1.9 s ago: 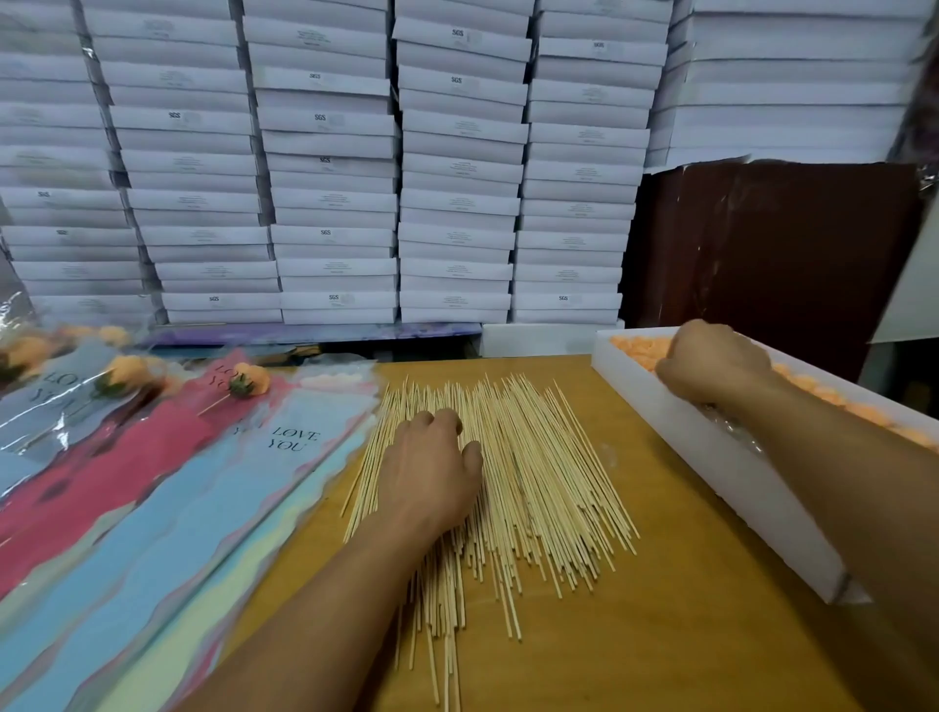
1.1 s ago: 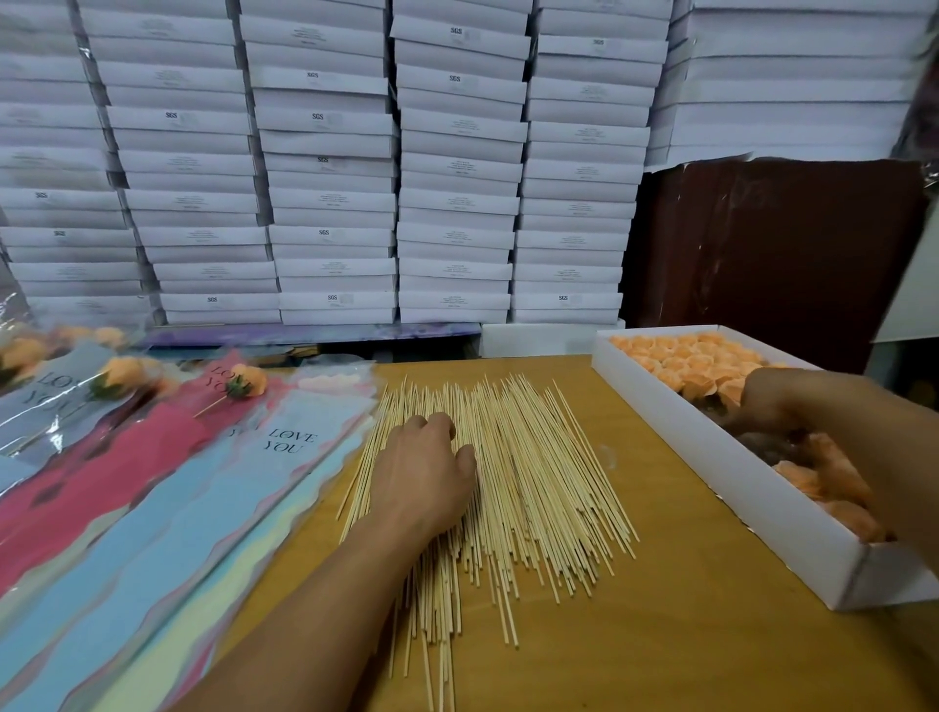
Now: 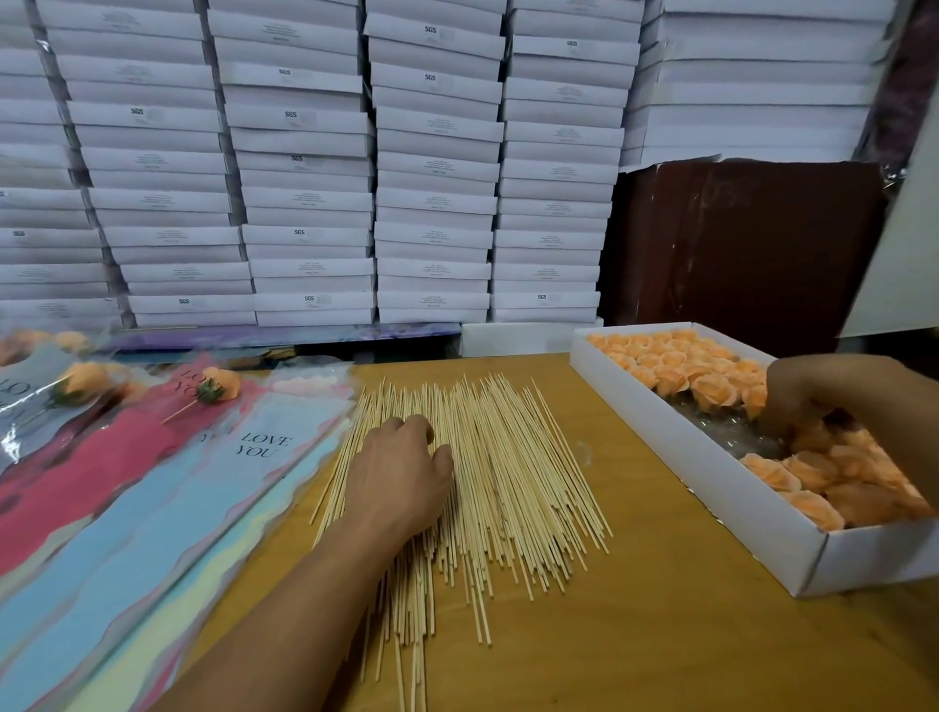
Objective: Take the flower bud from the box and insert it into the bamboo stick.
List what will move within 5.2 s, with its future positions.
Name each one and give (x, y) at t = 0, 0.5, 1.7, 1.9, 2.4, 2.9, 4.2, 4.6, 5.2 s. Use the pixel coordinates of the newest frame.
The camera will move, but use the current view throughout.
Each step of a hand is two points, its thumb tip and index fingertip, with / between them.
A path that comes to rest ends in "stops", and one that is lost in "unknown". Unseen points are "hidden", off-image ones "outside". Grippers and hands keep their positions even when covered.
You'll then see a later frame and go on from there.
orange rose bud: hidden (547, 442) (436, 417) (436, 416) (437, 419) (433, 416) (358, 368) (352, 363) (343, 362)
thin bamboo stick: hidden hidden hidden hidden (495, 456) (501, 433) (474, 464) (457, 496) (459, 508)
left hand: (443, 436)/(427, 429) (514, 448)/(497, 397) (446, 420)/(424, 398) (446, 420)/(426, 400) (447, 419)/(431, 402) (447, 416)/(439, 413) (359, 362)/(380, 369) (349, 352)/(371, 366) (343, 352)/(362, 364)
right hand: (774, 430)/(791, 420) (528, 412)/(543, 432) (489, 454)/(499, 451) (495, 447)/(501, 456) (486, 445)/(490, 456) (484, 398)/(468, 402) (438, 415)/(420, 421) (413, 429)/(376, 417) (397, 430)/(352, 381)

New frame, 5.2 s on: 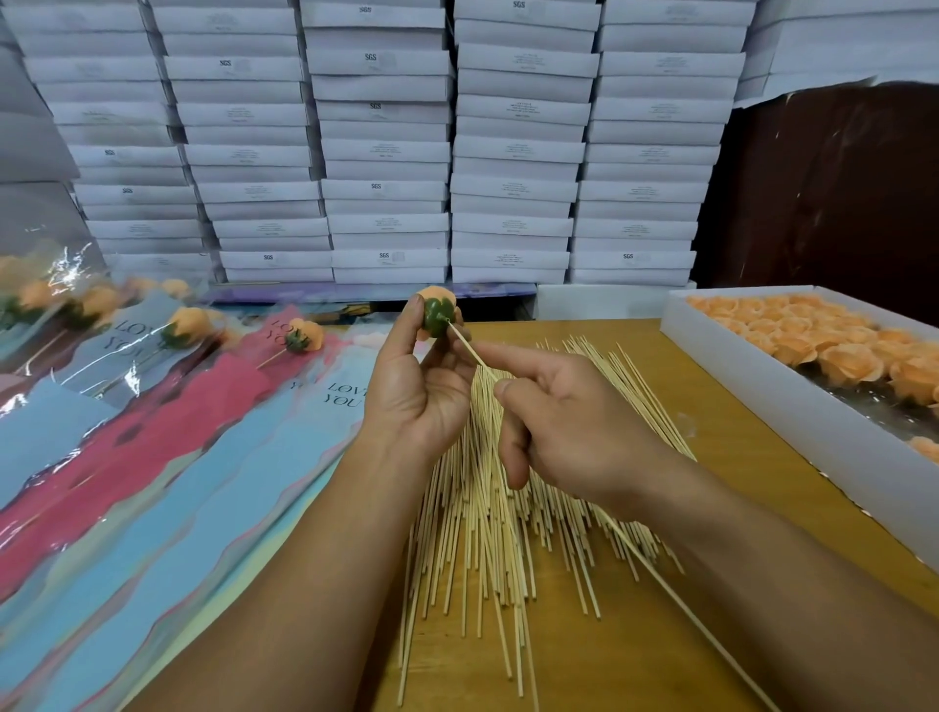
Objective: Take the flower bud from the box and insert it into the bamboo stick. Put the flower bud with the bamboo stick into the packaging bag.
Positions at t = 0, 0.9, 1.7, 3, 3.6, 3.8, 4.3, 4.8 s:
orange rose bud: (436, 310) (437, 310) (448, 324) (510, 327) (521, 320) (527, 317) (509, 312) (518, 308)
thin bamboo stick: (565, 470) (574, 478) (570, 475) (592, 464) (601, 464) (606, 467) (600, 469) (600, 472)
blue LOVE YOU packaging bag: (242, 498) (242, 498) (242, 498) (227, 487) (319, 555) (404, 629) (509, 578) (507, 573)
left hand: (435, 300)/(456, 312) (439, 302)/(457, 314) (449, 323)/(443, 325) (370, 401)/(362, 417) (420, 376)/(401, 407) (496, 452)/(493, 437) (460, 352)/(411, 364) (452, 389)/(439, 357)
right hand: (498, 382)/(451, 328) (504, 381)/(455, 331) (503, 379)/(467, 347) (545, 374)/(517, 377) (519, 371)/(518, 385) (496, 375)/(519, 388) (498, 420)/(518, 393) (496, 421)/(527, 399)

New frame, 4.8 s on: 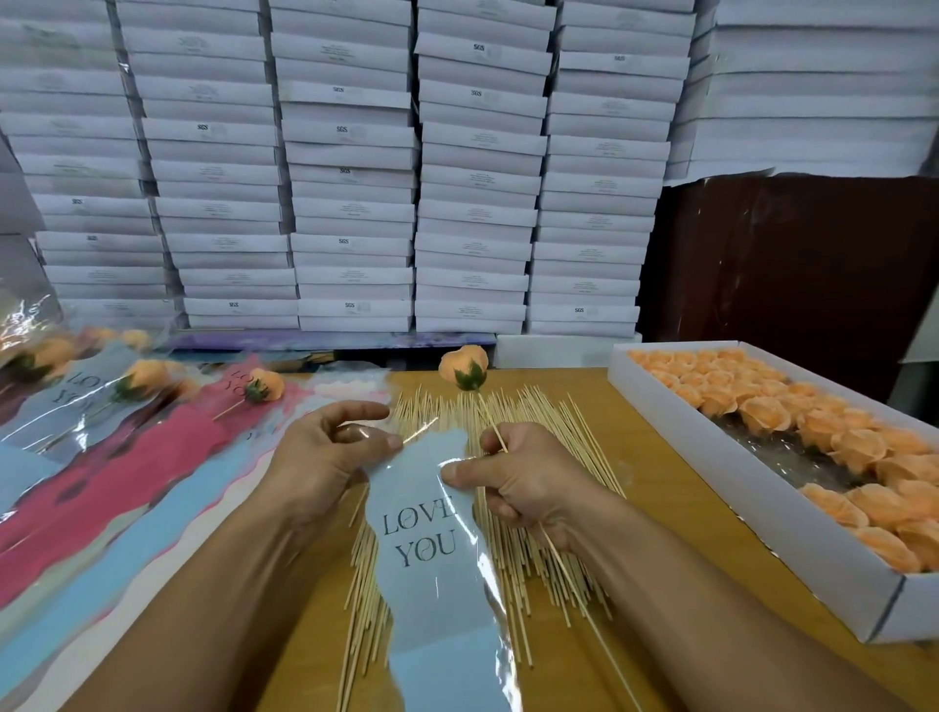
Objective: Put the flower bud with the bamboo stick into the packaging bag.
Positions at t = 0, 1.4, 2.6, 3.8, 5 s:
orange rose bud: (465, 367) (508, 375) (518, 325) (484, 381) (428, 467)
thin bamboo stick: (538, 521) (537, 517) (482, 475) (429, 541) (402, 624)
blue LOVE YOU packaging bag: (445, 624) outside outside outside (401, 680)
left hand: (401, 443)/(392, 411) (432, 488)/(434, 482) (442, 481)/(445, 475) (443, 469)/(453, 465) (423, 431)/(424, 433)
right hand: (442, 473)/(473, 451) (513, 431)/(505, 440) (499, 373)/(483, 373) (492, 378)/(473, 386) (448, 403)/(430, 448)

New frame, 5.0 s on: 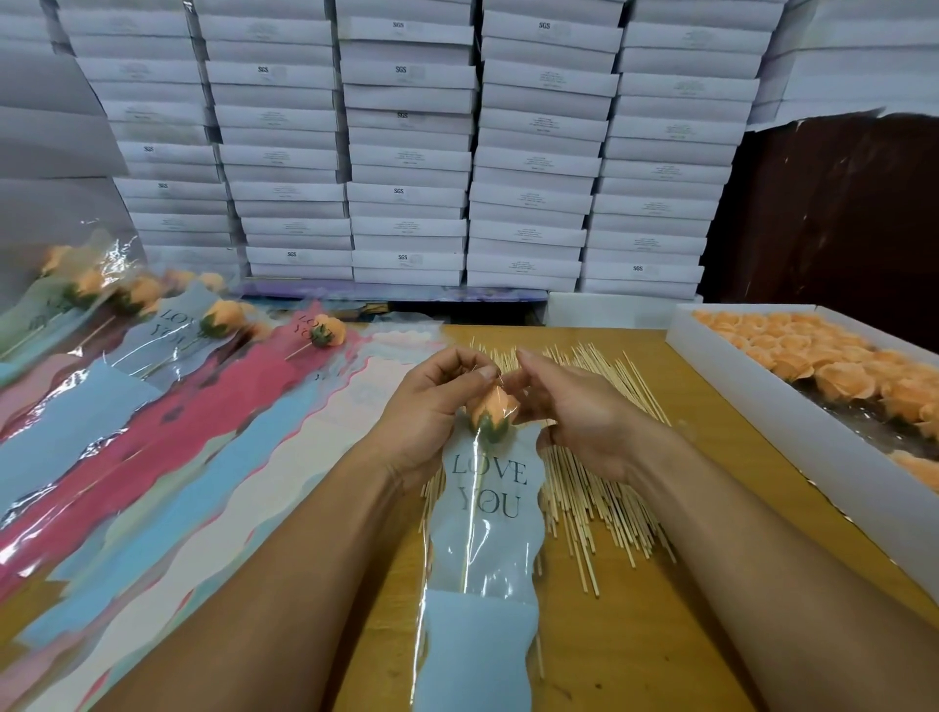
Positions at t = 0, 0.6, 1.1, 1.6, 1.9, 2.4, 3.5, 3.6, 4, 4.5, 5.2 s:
orange rose bud: (494, 411) (486, 441) (453, 388) (515, 342) (495, 307) (191, 202) (94, 272) (93, 273) (92, 280) (96, 270) (96, 270)
thin bamboo stick: (469, 551) (479, 566) (481, 493) (495, 442) (456, 411) (104, 322) (28, 366) (28, 368) hidden hidden hidden
blue LOVE YOU packaging bag: (478, 595) (480, 587) (504, 535) (475, 498) (418, 468) outside outside outside outside (48, 308) (48, 308)
left hand: (493, 376)/(496, 377) (478, 358)/(482, 359) (425, 312)/(429, 317) (492, 438)/(472, 460) (451, 441)/(453, 429) (95, 287)/(98, 314) (55, 366)/(21, 408) (74, 363)/(30, 400) (99, 374)/(5, 395) (129, 328)/(19, 320) (527, 365)/(501, 371)
right hand: (517, 350)/(496, 393) (495, 359)/(478, 382) (471, 483)/(448, 473) (488, 405)/(477, 413) (501, 361)/(478, 392) (492, 389)/(471, 410) (487, 398)/(470, 418) (487, 397)/(470, 418) (487, 396)/(472, 418) (496, 389)/(481, 409) (551, 382)/(546, 396)

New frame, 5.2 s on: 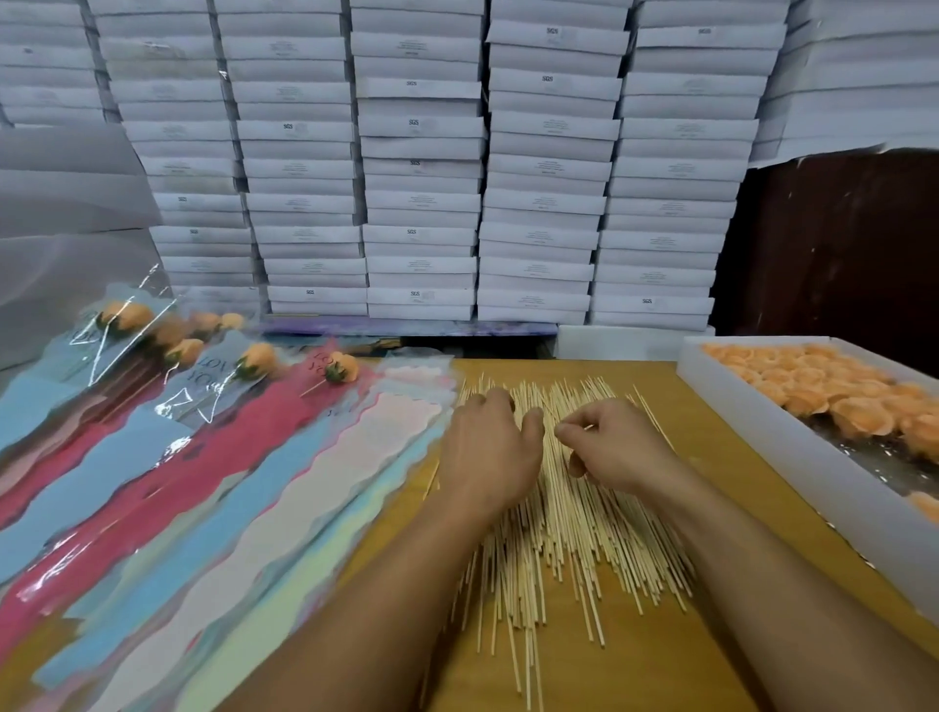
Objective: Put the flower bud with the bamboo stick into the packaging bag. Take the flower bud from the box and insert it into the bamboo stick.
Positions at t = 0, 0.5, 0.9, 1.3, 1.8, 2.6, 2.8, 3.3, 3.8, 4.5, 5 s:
orange rose bud: hidden hidden hidden (854, 413) (851, 412) (669, 377) (590, 414) (517, 408) (498, 400) (495, 399) (466, 382)
thin bamboo stick: hidden hidden hidden hidden hidden hidden hidden hidden hidden (601, 492) (588, 520)
left hand: (532, 403)/(506, 408) (528, 421)/(512, 415) (531, 419)/(515, 414) (532, 417)/(516, 413) (533, 420)/(518, 421) (551, 422)/(534, 408) (580, 439)/(553, 393) (530, 405)/(523, 420) (509, 401)/(509, 419) (497, 398)/(502, 401) (460, 381)/(471, 378)
right hand: (556, 419)/(552, 434) (593, 407)/(591, 423) (787, 379)/(805, 382) (854, 435)/(892, 430) (883, 434)/(886, 434) (683, 376)/(682, 384) (598, 408)/(599, 408) (590, 408)/(593, 426) (580, 416)/(575, 414) (579, 430)/(559, 412) (524, 442)/(487, 390)

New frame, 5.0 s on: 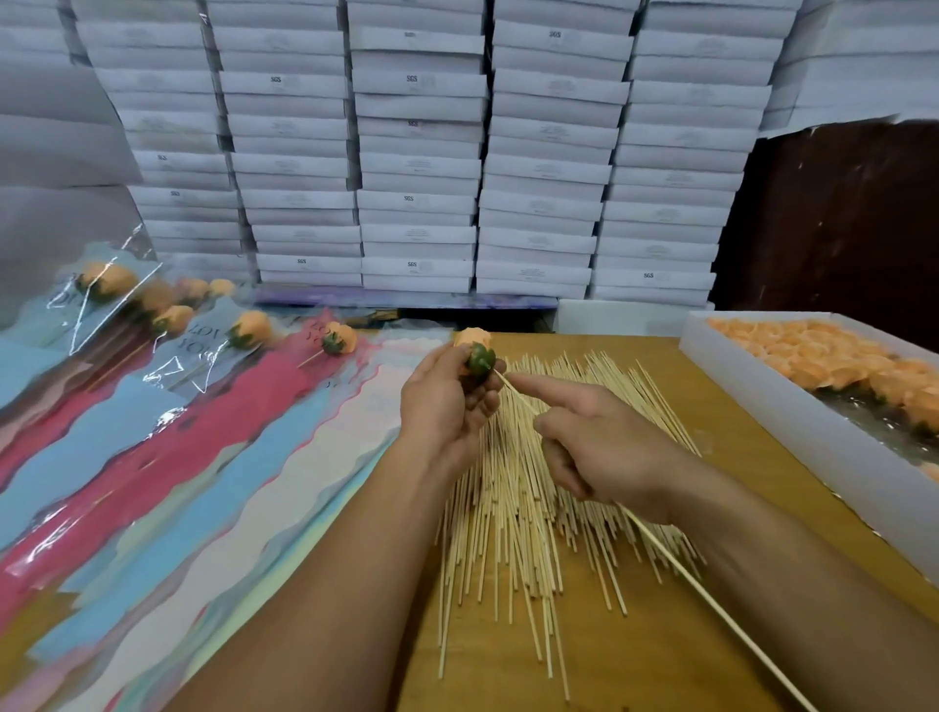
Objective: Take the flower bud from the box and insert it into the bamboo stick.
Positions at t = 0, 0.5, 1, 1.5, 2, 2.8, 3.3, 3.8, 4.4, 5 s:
orange rose bud: (474, 352) (469, 345) (473, 341) (477, 338) (474, 339) (477, 340) (476, 340) (479, 340) (486, 353) (529, 338)
thin bamboo stick: (605, 490) (603, 490) (607, 495) (617, 498) (616, 499) (614, 501) (614, 501) (612, 500) (618, 510) (630, 482)
left hand: (469, 351)/(480, 349) (462, 344)/(468, 341) (466, 341)/(468, 340) (469, 340)/(468, 336) (469, 341)/(472, 340) (470, 342)/(476, 339) (470, 342)/(471, 338) (471, 342)/(468, 336) (481, 354)/(481, 353) (471, 383)/(463, 390)
right hand: (538, 413)/(500, 359) (535, 414)/(490, 357) (537, 414)/(495, 357) (537, 412)/(497, 359) (539, 414)/(496, 358) (539, 416)/(496, 357) (538, 418)/(493, 360) (540, 413)/(500, 355) (528, 409)/(504, 365) (568, 390)/(540, 411)

